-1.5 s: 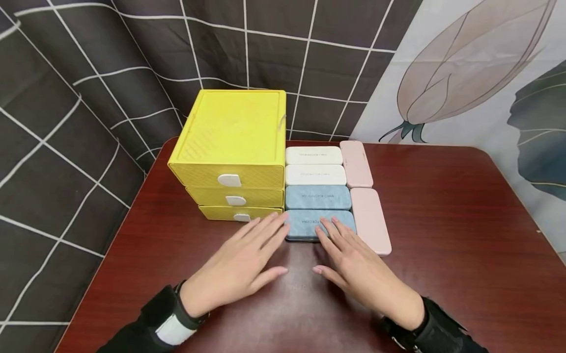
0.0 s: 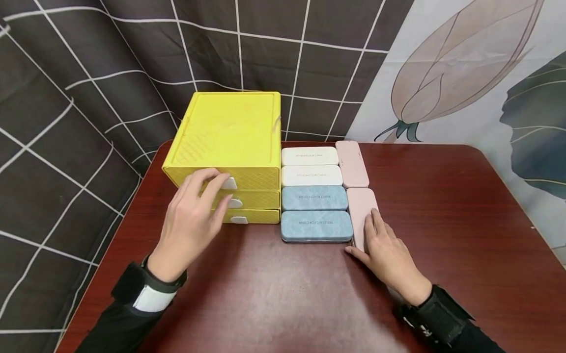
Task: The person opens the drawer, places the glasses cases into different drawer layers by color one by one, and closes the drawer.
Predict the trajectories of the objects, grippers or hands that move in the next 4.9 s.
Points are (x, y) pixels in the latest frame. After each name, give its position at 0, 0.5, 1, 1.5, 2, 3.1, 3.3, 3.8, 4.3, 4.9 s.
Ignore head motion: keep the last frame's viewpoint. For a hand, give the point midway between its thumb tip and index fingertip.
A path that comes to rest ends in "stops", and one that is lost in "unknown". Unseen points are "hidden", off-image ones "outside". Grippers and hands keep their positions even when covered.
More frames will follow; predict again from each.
yellow plastic drawer with white handle: (223, 179) (223, 179) (223, 180) (223, 181) (222, 183) (220, 187) (220, 187) (219, 192) (219, 194) (217, 197)
left hand: (231, 186) (231, 186) (231, 186) (229, 187) (230, 189) (229, 201) (229, 205) (228, 212) (227, 217) (226, 221)

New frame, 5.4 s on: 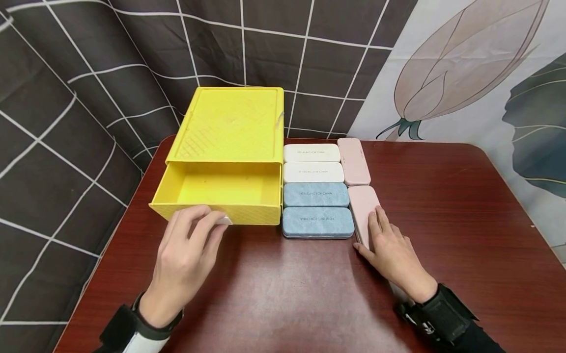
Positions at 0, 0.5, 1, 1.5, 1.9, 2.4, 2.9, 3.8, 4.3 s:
yellow plastic drawer with white handle: (221, 194) (220, 196) (219, 199) (219, 200) (218, 202) (217, 206) (216, 208) (215, 212) (215, 213)
left hand: (228, 219) (227, 224) (225, 229) (224, 234) (224, 238) (220, 245) unknown

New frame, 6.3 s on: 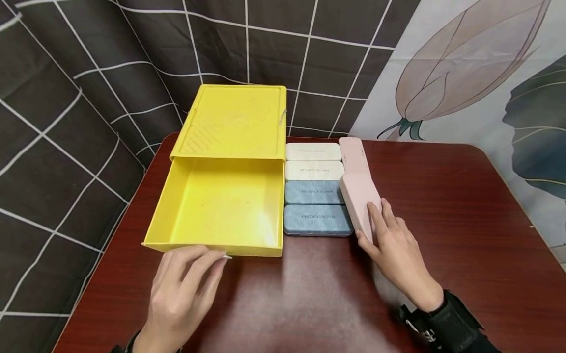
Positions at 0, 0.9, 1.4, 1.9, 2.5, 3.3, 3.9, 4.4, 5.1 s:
pink glasses case: (363, 207) (355, 198) (357, 191) (357, 188) (339, 178) (315, 171) (295, 166) (289, 166) (256, 164)
right hand: (369, 218) (364, 213) (363, 211) (364, 210) (350, 201) (328, 197) (308, 193) (302, 193) (273, 191)

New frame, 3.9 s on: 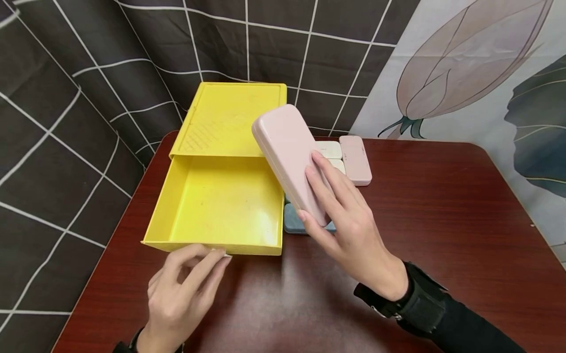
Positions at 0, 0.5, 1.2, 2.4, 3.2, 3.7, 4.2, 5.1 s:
pink glasses case: (294, 165) (289, 165) (255, 162) (216, 172) (221, 191) (222, 191) (226, 188) (229, 181)
right hand: (308, 192) (302, 191) (273, 190) (234, 191) (235, 204) (230, 200) (231, 194) (238, 185)

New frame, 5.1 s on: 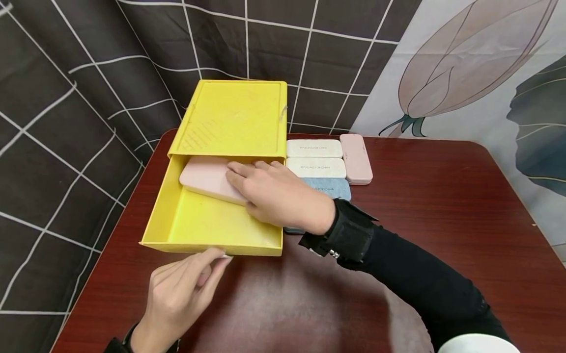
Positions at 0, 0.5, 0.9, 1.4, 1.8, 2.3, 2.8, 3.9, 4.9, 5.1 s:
right hand: (238, 185) (238, 179) (239, 177) (241, 175) (241, 173) (240, 175) (239, 184) (307, 146) (344, 150) (346, 152)

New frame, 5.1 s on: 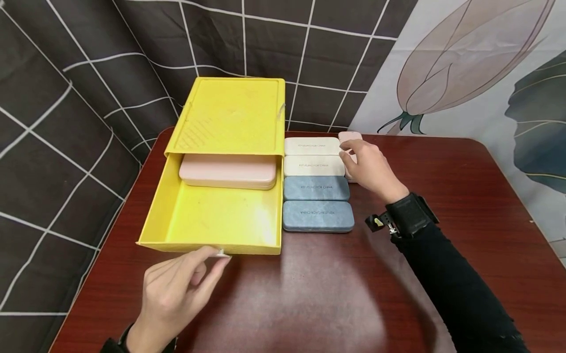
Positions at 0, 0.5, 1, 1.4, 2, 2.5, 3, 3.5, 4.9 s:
right hand: (345, 150) (352, 161) (356, 164) (356, 166) (357, 166) (359, 169) (362, 173) (359, 170) (360, 163)

